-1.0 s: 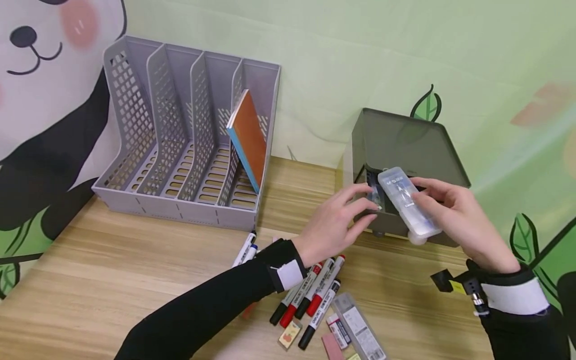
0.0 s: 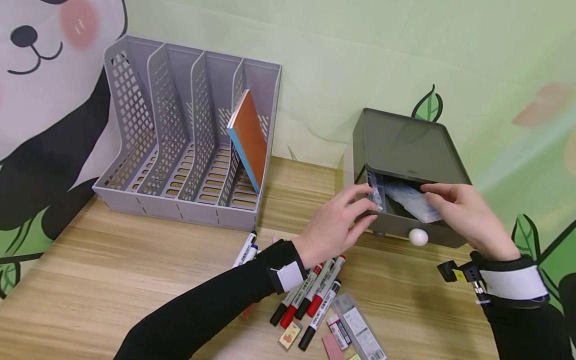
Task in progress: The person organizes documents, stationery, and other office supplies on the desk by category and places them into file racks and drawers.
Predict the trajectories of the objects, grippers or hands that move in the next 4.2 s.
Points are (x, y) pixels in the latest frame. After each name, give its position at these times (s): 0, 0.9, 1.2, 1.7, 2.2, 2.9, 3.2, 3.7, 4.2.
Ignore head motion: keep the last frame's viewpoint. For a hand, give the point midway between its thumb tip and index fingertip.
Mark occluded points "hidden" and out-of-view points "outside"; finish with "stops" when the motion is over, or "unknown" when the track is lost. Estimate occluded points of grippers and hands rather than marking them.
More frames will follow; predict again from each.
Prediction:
clear plastic compass case: (414, 201) (394, 199) stops
translucent plastic case with white label: (360, 328) (360, 328) (360, 328) (360, 328) (360, 328) (360, 327) (363, 327) (366, 322) (368, 319)
left hand: (366, 212) (365, 213) (363, 213) (331, 238) (306, 279) stops
right hand: (408, 189) (395, 194) (395, 191) (378, 232) (347, 276) (333, 298) (335, 297) (346, 302) (355, 308)

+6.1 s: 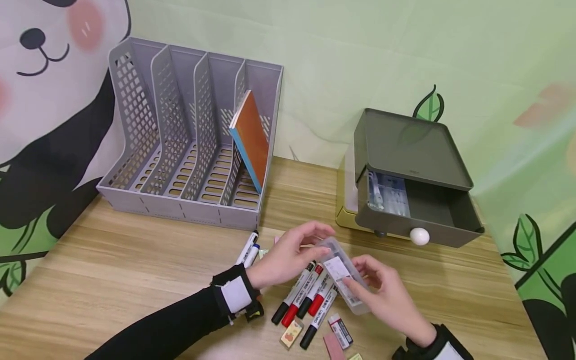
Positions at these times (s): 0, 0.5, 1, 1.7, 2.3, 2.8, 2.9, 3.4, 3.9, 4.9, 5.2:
translucent plastic case with white label: (346, 276) (367, 268) (423, 229) (445, 214) (441, 204) (421, 202) (421, 202) (418, 201) stops
left hand: (326, 238) (335, 224) (363, 208) (371, 211) unknown
right hand: (336, 268) (358, 261) (410, 223) (431, 199) (439, 194) (428, 199) (424, 199) (410, 204) (427, 208) (405, 229) (404, 222)

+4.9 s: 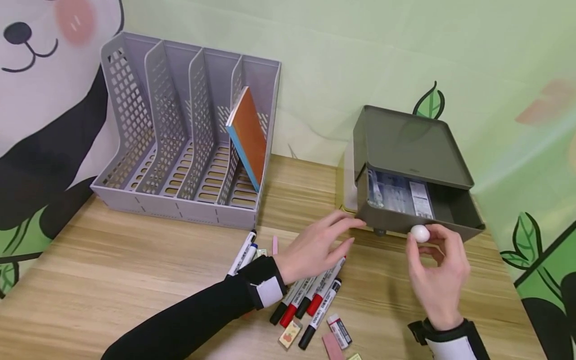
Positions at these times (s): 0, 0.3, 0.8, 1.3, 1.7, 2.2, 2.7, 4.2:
dark gray drawer with white knob: (420, 210) (418, 204) (414, 190) (414, 185) stops
white drawer with yellow knob: hidden hidden (394, 207) (394, 207) (394, 207) (394, 207) (394, 207) (399, 223)
left hand: (350, 228) (352, 222) (352, 208) (352, 202) (351, 199) (350, 199) (343, 197) (342, 219)
right hand: (404, 228) (404, 221) (399, 203) (399, 193) (398, 191) (398, 194) (395, 212) (382, 233)

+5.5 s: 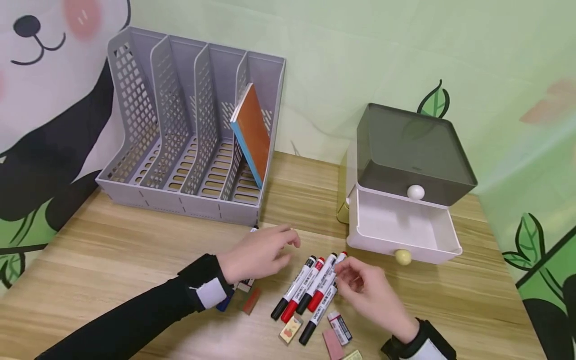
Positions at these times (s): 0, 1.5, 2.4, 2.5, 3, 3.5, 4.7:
white marker with black cap: hidden (242, 251) (312, 212) (319, 213) (332, 218) (357, 214) (382, 218)
left hand: (292, 247) (235, 258) (306, 222) (312, 223) (323, 227) (326, 225) (351, 229)
right hand: (328, 271) (299, 252) (316, 220) (318, 217) (325, 217) (346, 211) (373, 215)

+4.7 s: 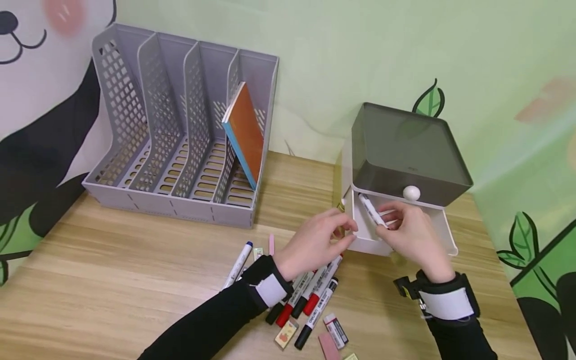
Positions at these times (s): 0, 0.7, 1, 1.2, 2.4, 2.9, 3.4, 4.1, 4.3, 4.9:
white marker with black cap: (377, 219) (357, 220) (357, 227) (357, 227) hidden hidden hidden hidden hidden hidden
white marker with blue cap: (234, 274) (234, 274) (234, 274) (234, 274) (231, 280) (229, 278) (228, 275) (295, 230) (322, 218) (341, 219)
left hand: (346, 231) (343, 230) (342, 230) (341, 230) (237, 257) (228, 275) (227, 274) (280, 232) (299, 223) (319, 230)
right hand: (368, 216) (352, 214) (348, 217) (349, 217) (291, 241) (284, 247) (286, 245) (313, 227) (326, 220) (328, 218)

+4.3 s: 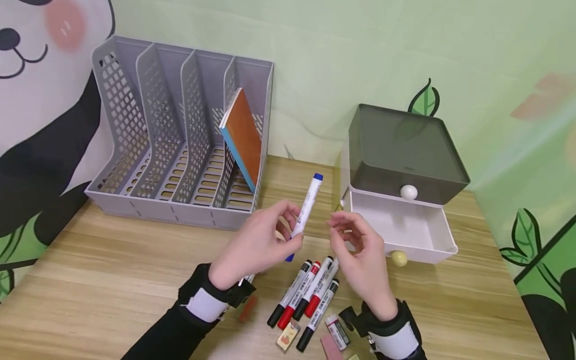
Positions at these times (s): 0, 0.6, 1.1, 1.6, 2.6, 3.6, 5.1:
white marker with blue cap: (303, 217) (327, 223) (340, 225) (370, 221) (384, 230) (357, 219) (358, 217)
left hand: (297, 224) (317, 232) (325, 235) (327, 242) (347, 231) (347, 232) (278, 255)
right hand: (324, 222) (326, 219) (337, 216) (363, 209) (368, 217) (350, 213) (306, 235)

